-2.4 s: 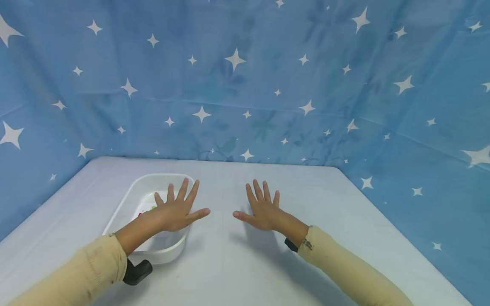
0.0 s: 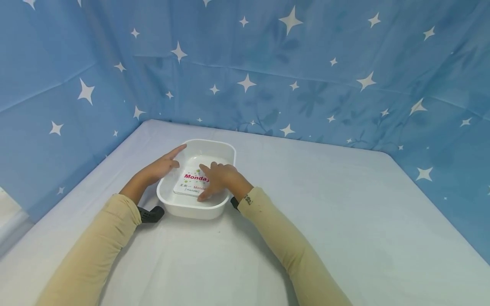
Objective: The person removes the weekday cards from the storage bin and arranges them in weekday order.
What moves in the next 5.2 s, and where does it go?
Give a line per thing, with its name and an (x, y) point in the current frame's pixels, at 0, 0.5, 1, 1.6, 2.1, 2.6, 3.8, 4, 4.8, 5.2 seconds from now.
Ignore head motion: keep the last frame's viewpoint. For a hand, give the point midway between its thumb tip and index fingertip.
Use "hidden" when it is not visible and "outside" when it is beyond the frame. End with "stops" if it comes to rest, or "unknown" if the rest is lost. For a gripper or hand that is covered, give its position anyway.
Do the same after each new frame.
Monday card: (194, 181) (195, 177) (203, 165) (217, 153) (251, 153) (262, 157) (254, 172) stops
right hand: (203, 182) (201, 179) (207, 168) (225, 157) (258, 153) (270, 156) (262, 171) (263, 173) stops

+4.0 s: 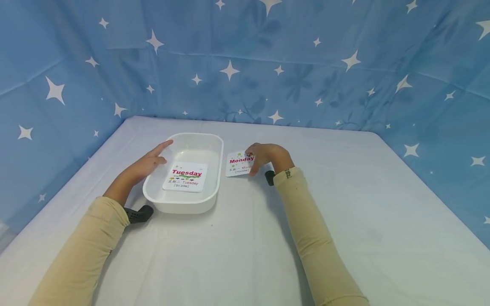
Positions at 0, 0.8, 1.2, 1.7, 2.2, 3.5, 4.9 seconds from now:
Tuesday card: (186, 177) (186, 177) (186, 177) (186, 177) (186, 177) (179, 167) (243, 151)
right hand: (251, 164) (253, 167) (253, 167) (224, 143) (187, 167) (186, 168) (252, 156)

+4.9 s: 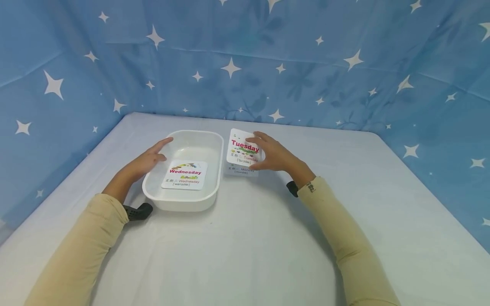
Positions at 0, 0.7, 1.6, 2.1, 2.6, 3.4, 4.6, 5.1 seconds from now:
Tuesday card: (244, 150) (276, 163) (277, 167) (277, 168) (278, 167) (276, 166) (278, 171) (278, 171)
right hand: (253, 155) (283, 165) (284, 173) (284, 172) (284, 173) (283, 169) (191, 161) (189, 176)

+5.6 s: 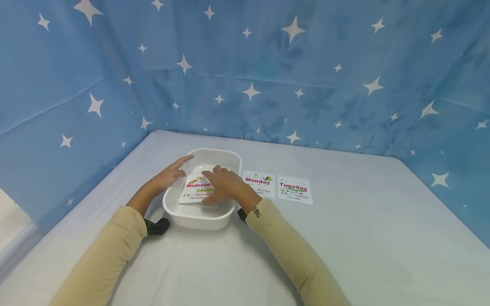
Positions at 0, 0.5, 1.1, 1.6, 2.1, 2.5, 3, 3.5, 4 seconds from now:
Wednesday card: (199, 189) (210, 170) (257, 161) (307, 173) (335, 189) (332, 196) stops
right hand: (205, 188) (218, 173) (266, 166) (317, 178) (347, 190) (344, 197) (343, 202) (344, 199) (344, 198)

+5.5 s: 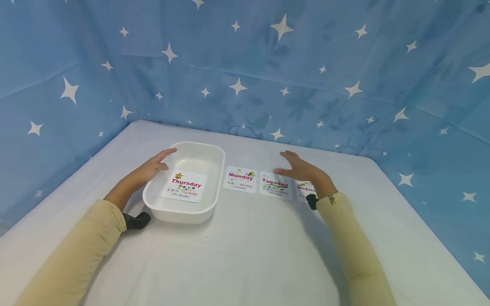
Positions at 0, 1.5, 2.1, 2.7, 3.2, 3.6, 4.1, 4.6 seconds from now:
Thursday card: (185, 186) (182, 183) (185, 175) (230, 169) (241, 191) (239, 202) (235, 207) (236, 207)
right hand: (281, 163) (189, 183) (193, 173) (239, 171) (251, 195) (247, 206) (244, 213) (244, 215)

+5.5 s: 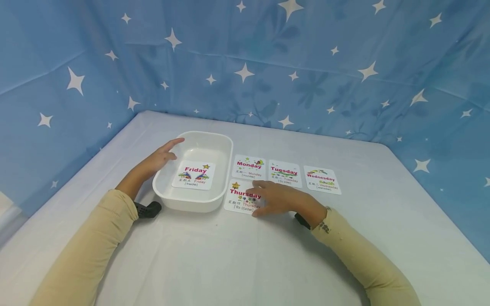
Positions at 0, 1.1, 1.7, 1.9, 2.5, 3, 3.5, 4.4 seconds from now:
Friday card: (194, 174) (194, 174) (194, 174) (194, 174) (189, 176) (188, 175) (190, 164) (266, 183)
right hand: (253, 204) (228, 159) (194, 171) (196, 174) (197, 176) (197, 175) (202, 166) (275, 187)

